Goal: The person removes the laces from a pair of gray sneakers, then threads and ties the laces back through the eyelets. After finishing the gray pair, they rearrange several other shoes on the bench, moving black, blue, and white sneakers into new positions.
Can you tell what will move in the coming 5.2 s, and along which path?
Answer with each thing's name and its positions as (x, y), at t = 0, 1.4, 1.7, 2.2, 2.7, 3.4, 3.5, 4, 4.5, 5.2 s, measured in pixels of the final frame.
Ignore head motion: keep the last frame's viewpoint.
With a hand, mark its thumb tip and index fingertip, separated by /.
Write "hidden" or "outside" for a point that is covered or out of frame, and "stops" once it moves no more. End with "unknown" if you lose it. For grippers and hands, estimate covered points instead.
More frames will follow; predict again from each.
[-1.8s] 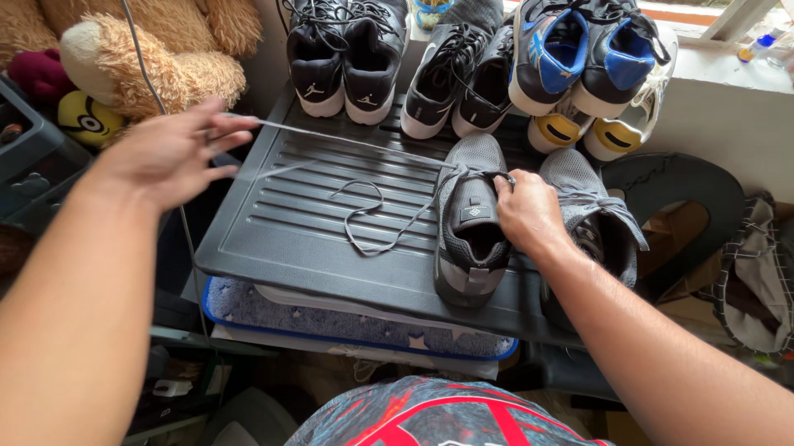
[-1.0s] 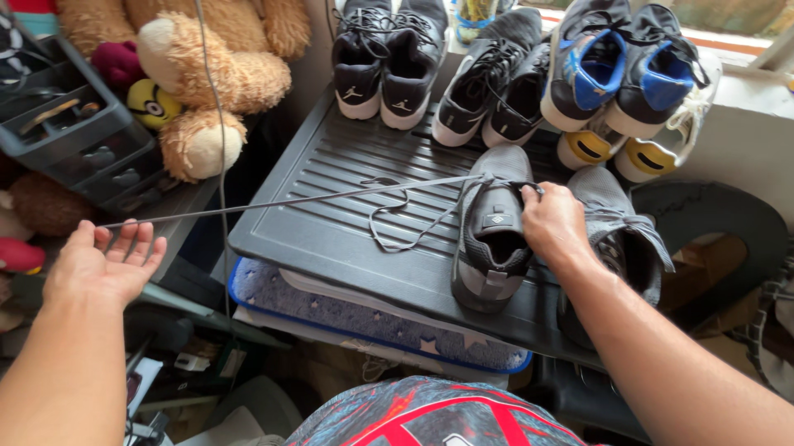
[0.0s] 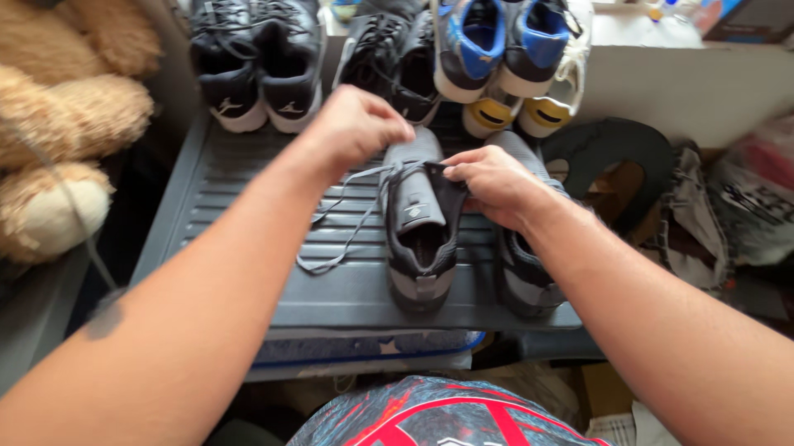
gray shoelace: (382, 177) (412, 169) (419, 169) (420, 166) (426, 168) (420, 168) (417, 167) (411, 171) (418, 171) (419, 172)
left hand: (412, 135)/(412, 132) (403, 215)/(371, 213) (388, 211)/(367, 216) (378, 211)/(360, 215) (370, 212)/(353, 209) (407, 197)/(376, 160) (408, 194)/(377, 160) (383, 179)/(374, 173) (395, 173)/(388, 188) (381, 172)/(381, 187)
right hand: (446, 171)/(434, 171) (508, 145)/(502, 157) (606, 152)/(599, 155) outside outside (474, 141)/(466, 129) (442, 154)/(431, 141) (439, 164)/(445, 164) (446, 155)/(448, 167) (444, 168)/(445, 174)

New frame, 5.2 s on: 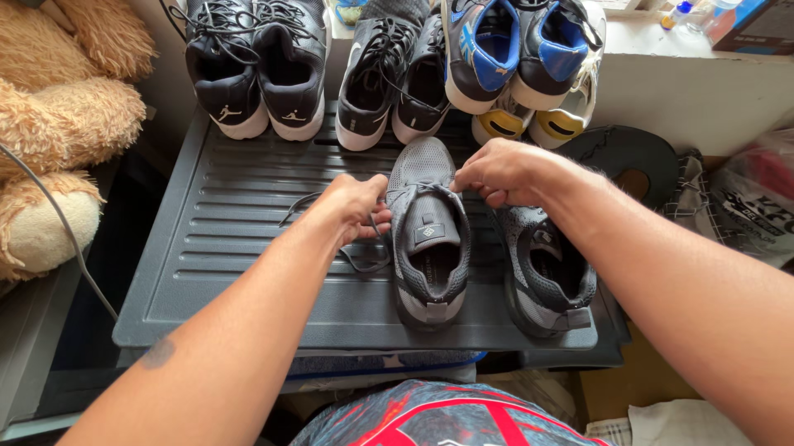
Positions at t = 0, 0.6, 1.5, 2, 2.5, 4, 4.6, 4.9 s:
gray shoelace: (424, 187) (418, 181) (443, 176) (430, 183) (396, 190) (377, 192) (360, 202) (371, 194)
left hand: (385, 187)/(385, 201) (377, 197)/(370, 205) (360, 190)/(357, 209) (413, 212)/(387, 180) (387, 194)/(397, 203) (243, 205)/(249, 207) outside/(1, 287) (75, 255)/(85, 261)
right hand: (451, 184)/(451, 190) (646, 180)/(631, 194) outside (480, 126)/(490, 129) (410, 202)/(413, 201) (508, 139)/(507, 135) (436, 217)/(462, 194) (441, 218)/(454, 192)

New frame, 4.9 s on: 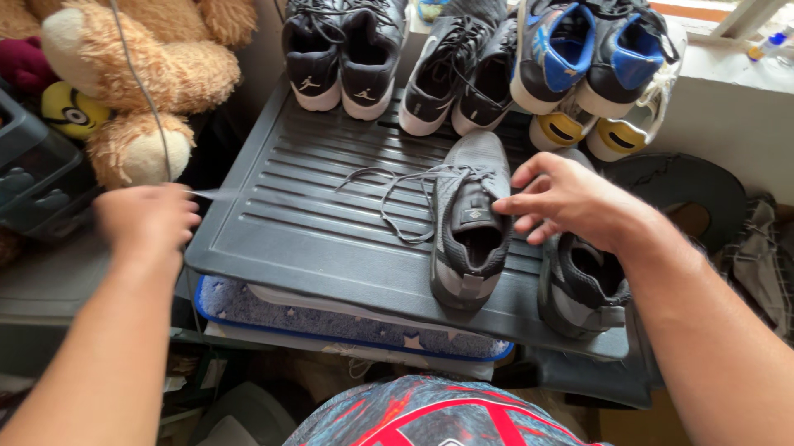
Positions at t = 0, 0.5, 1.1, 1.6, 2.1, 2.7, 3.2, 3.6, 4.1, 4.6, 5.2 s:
gray shoelace: (434, 175) (477, 178) (455, 179) (469, 177) (453, 180) (441, 180) (432, 186) (443, 179) (450, 167) (461, 182) (383, 180)
left hand: (176, 186)/(182, 193) (469, 184)/(474, 176) (439, 184)/(424, 195) (459, 188)/(462, 180) (443, 184)/(439, 187) (318, 200)/(312, 207) (310, 191)/(303, 190) (319, 156)/(318, 167) outside (479, 160)/(482, 153) (481, 177)/(482, 173)
right hand: (499, 203)/(513, 185) (493, 205)/(506, 183) (512, 208)/(507, 191) (507, 206)/(507, 191) (503, 206)/(500, 188) (504, 202)/(502, 192) (505, 200)/(505, 190) (488, 187)/(503, 180) (503, 181)/(496, 182) stops

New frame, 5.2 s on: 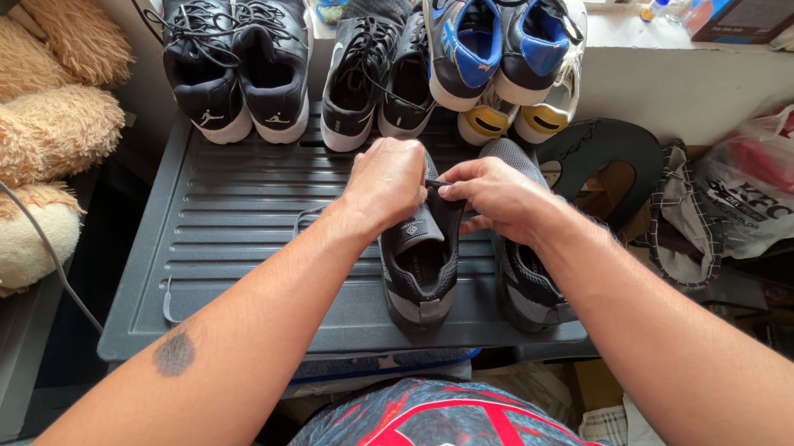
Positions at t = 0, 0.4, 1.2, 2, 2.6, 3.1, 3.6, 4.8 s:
gray shoelace: (310, 213) (436, 184) (426, 179) (409, 192) (408, 186) (408, 188) (416, 188) (420, 190)
left hand: (416, 187)/(417, 182) (419, 166)/(415, 167) (388, 211)/(368, 230) (407, 216)/(376, 194) (380, 202)/(367, 191) (380, 205)/(369, 189) (390, 204)/(375, 191) (364, 196)/(361, 204)
right hand: (440, 189)/(431, 191) (461, 173)/(458, 180) outside/(786, 219) (428, 169)/(426, 167) (436, 185)/(439, 185) (443, 195)/(430, 187) (465, 193)/(459, 183) (494, 176)/(491, 171)

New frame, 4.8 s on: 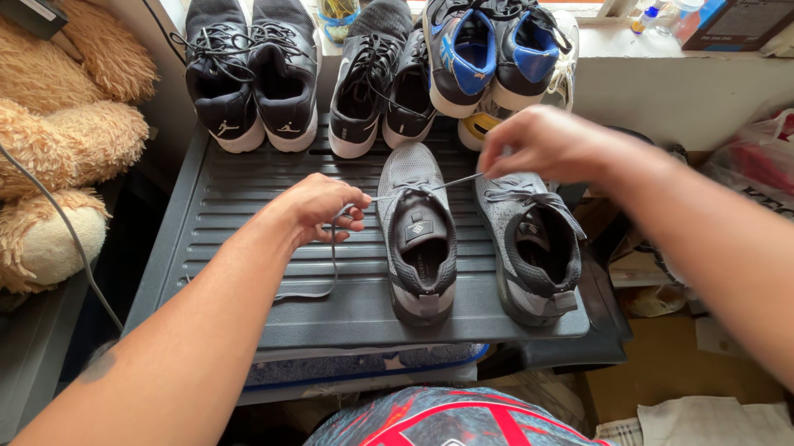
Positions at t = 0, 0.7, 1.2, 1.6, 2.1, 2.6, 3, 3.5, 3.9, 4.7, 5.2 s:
gray shoelace: (418, 190) (414, 185) (413, 187) (411, 186) (424, 187) (390, 197) (393, 199) (390, 198) (385, 197) (354, 211) (370, 210)
left hand: (366, 199)/(364, 207) (353, 196)/(354, 204) (352, 202)/(355, 208) (354, 204)/(356, 209) (408, 220)/(381, 191) (380, 207)/(392, 204) (378, 210)/(393, 205) (380, 196)/(385, 202) (326, 205)/(333, 208) (71, 324)/(76, 326) (228, 254)/(224, 250)
right hand: (489, 174)/(486, 171) (709, 219)/(701, 221) (746, 222)/(740, 238) (770, 183)/(763, 184) (494, 101)/(498, 97) (401, 201)/(397, 194) (404, 200)/(402, 180) (395, 199)/(404, 173) (423, 231)/(464, 234) (443, 221)/(452, 241) (429, 222)/(452, 213)

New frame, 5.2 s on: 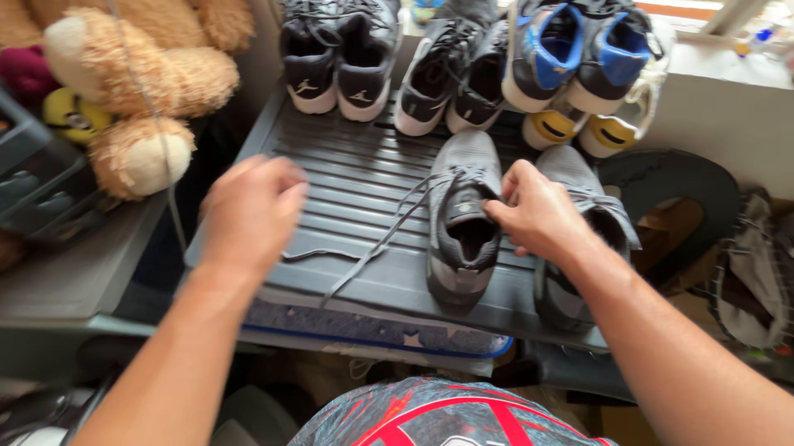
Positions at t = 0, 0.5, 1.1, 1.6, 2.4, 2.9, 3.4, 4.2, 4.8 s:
gray shoelace: (428, 183) (467, 183) (455, 175) (439, 180) (429, 179) (427, 180) (461, 182) (392, 211) (484, 176)
left hand: (298, 196)/(294, 192) (458, 187)/(457, 182) (443, 179)/(447, 183) (413, 171)/(408, 170) (147, 194)/(141, 216) (170, 117)/(173, 117) (477, 159)/(481, 153) (480, 179)/(473, 184) (450, 205)/(429, 199)
right hand: (483, 204)/(507, 201) (486, 203)/(504, 195) (496, 200)/(496, 191) (494, 201)/(498, 191) (493, 198)/(502, 185) (491, 182)/(493, 183) (505, 184)/(496, 186) (508, 171)/(498, 185) (643, 172)/(634, 181)

